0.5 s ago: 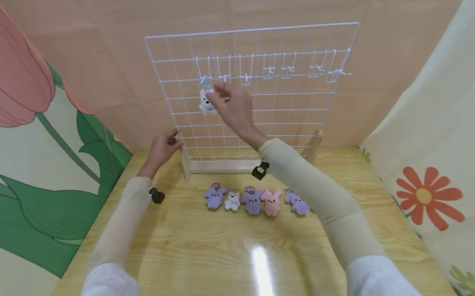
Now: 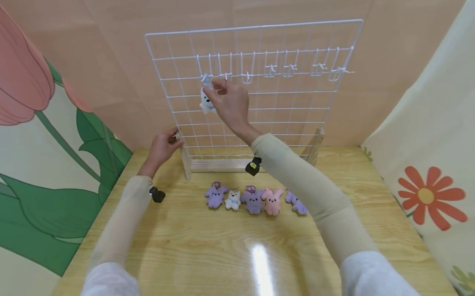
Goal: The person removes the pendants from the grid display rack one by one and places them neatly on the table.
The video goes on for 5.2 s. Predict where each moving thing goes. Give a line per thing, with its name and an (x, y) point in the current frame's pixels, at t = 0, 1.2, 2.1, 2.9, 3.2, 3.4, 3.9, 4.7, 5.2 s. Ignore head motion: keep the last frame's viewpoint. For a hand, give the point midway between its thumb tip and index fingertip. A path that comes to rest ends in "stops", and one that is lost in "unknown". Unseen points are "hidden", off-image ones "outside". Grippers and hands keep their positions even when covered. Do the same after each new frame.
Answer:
white plush bear pendant: (207, 100) (206, 100) (206, 102) (202, 113) (204, 124) (204, 134) (201, 154) (196, 186) (194, 197)
right hand: (215, 85) (213, 82) (213, 84) (209, 97) (210, 109) (209, 118) (205, 143) (200, 176) (198, 189)

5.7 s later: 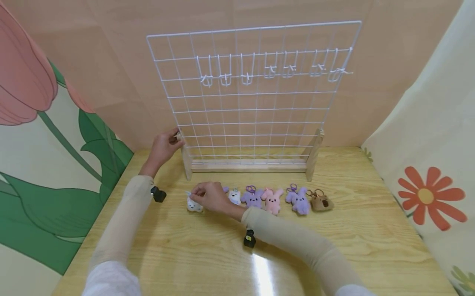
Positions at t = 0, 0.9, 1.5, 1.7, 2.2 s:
right hand: (199, 196) (205, 187) (207, 185) (208, 186) (213, 175)

